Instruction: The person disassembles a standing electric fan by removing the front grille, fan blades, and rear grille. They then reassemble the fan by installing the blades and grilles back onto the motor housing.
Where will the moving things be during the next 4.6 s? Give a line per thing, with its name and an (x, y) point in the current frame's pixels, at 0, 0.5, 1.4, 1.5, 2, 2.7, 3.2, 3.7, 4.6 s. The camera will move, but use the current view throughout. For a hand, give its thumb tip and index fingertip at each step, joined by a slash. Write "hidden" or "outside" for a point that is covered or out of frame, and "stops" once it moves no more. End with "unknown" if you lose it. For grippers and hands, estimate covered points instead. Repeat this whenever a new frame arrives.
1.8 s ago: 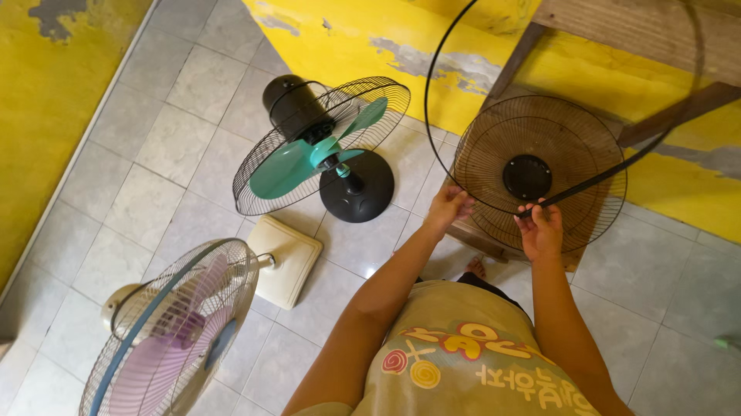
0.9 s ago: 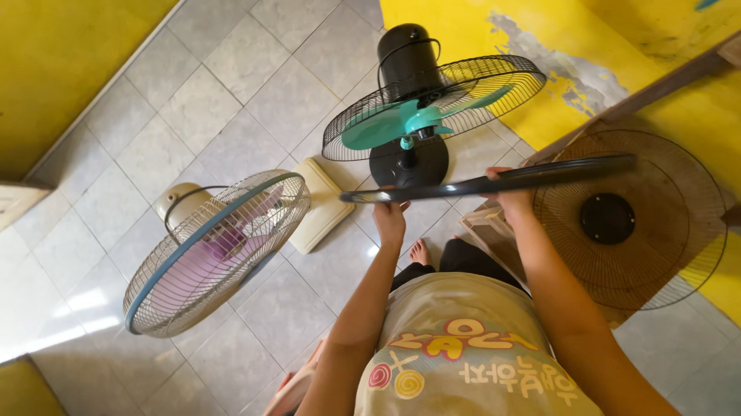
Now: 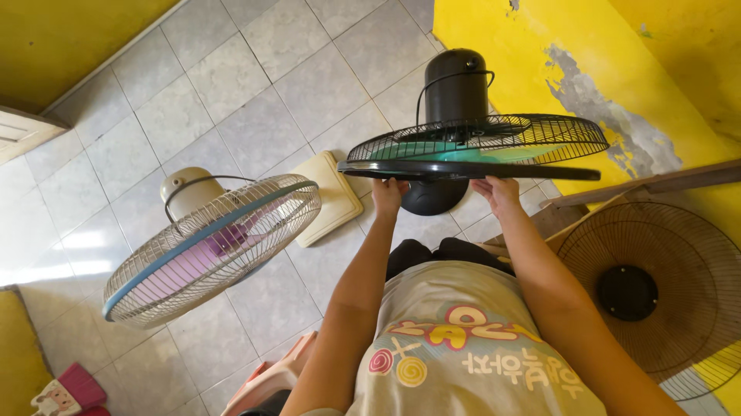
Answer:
black plastic fan rim ring: (468, 171) (473, 172) (471, 158) (471, 157) (468, 155) (467, 163) (467, 166) (458, 171) (463, 165)
left hand: (392, 176)/(388, 169) (391, 175)/(391, 172) (380, 177)/(378, 170) (377, 178)/(377, 172) (364, 172)/(359, 166) (380, 155)/(382, 141) (382, 154)/(382, 139) (383, 164)/(379, 146) (374, 168)/(296, 158)
right hand: (485, 169)/(479, 165) (491, 160)/(486, 160) (498, 162)/(494, 161) (507, 160)/(504, 158) (548, 162)/(548, 169) (575, 162)/(593, 138) (559, 153)/(603, 155) (529, 173)/(542, 177) (470, 179)/(464, 180)

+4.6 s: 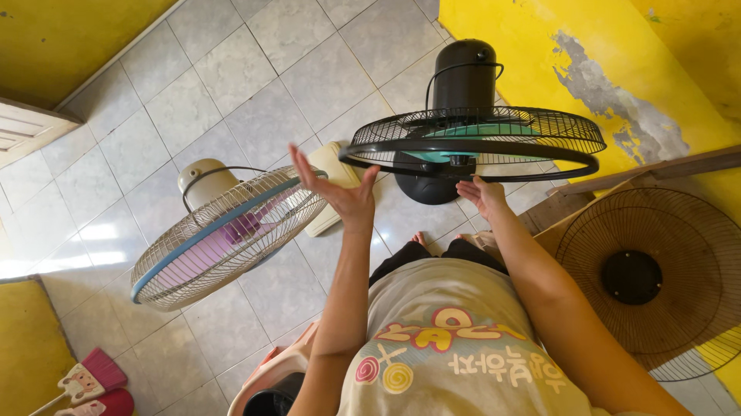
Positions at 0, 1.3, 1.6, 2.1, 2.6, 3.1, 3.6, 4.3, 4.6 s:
black plastic fan rim ring: (468, 159) (474, 174) (473, 159) (472, 151) (470, 144) (473, 139) (469, 131) (462, 139) (471, 146)
left hand: (380, 166)/(303, 159) (401, 167)/(404, 166) (395, 169)/(398, 164) (375, 161)/(374, 153) (368, 146)/(360, 145) (371, 136)/(360, 113) (366, 130)/(362, 112) (377, 139)/(359, 122) (374, 149)/(373, 128)
right hand: (475, 173)/(468, 175) (477, 160)/(469, 165) (476, 166)/(470, 167) (514, 161)/(509, 161) (554, 148)/(558, 145) (570, 137)/(579, 136) (547, 127)/(579, 93) (538, 127)/(561, 111) (554, 136)/(575, 120)

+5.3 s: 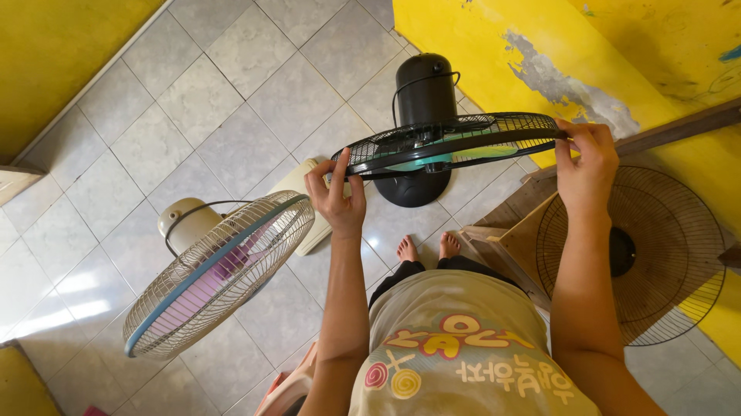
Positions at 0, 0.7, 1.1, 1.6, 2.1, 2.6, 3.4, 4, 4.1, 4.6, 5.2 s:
black plastic fan rim ring: (447, 156) (442, 159) (441, 160) (432, 159) (444, 159) (443, 156) (432, 136) stops
black wire front fan grille: (625, 253) (625, 253) (625, 253) (625, 253) (625, 253) (625, 253) (625, 253) (625, 253) (637, 247) outside (733, 233)
left hand: (349, 173)/(345, 150) (431, 150)/(426, 134) (414, 155)/(413, 142) (333, 166)/(327, 158) (334, 175)/(329, 166) (335, 178)/(328, 173) (510, 226)/(506, 215) (529, 278)/(557, 275) (534, 281)/(552, 278) (585, 223)/(562, 203) (512, 201)/(534, 204)
right hand: (561, 139)/(560, 119) (527, 148)/(535, 132) (527, 150)/(535, 136) (533, 140)/(538, 133) (562, 139)/(562, 124) (543, 139)/(550, 143) (547, 231)/(554, 224) (550, 323)/(578, 286) (559, 319)/(582, 289) outside outside

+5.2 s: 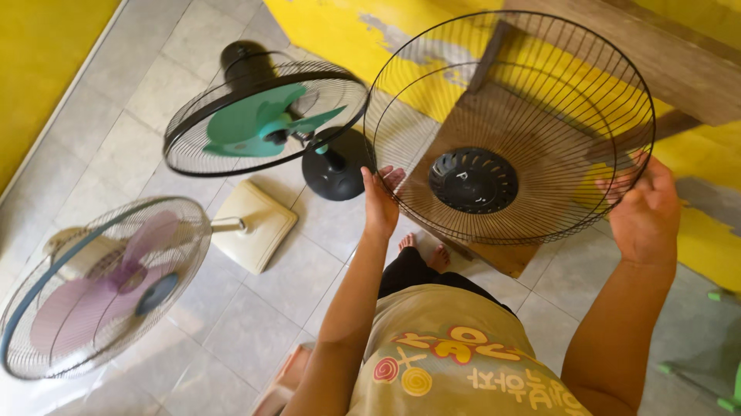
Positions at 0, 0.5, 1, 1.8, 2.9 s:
black wire front fan grille: (500, 139) (294, 184) (269, 177) (271, 168) (279, 163)
left hand: (363, 171)/(391, 169) (264, 213)/(288, 193) (244, 201)/(271, 184) (245, 197)/(269, 180) (225, 199)/(238, 181)
right hand: (622, 191)/(639, 168) (335, 180)/(335, 138) (296, 163)/(287, 123) (297, 152)/(291, 114) (314, 147)/(321, 97)

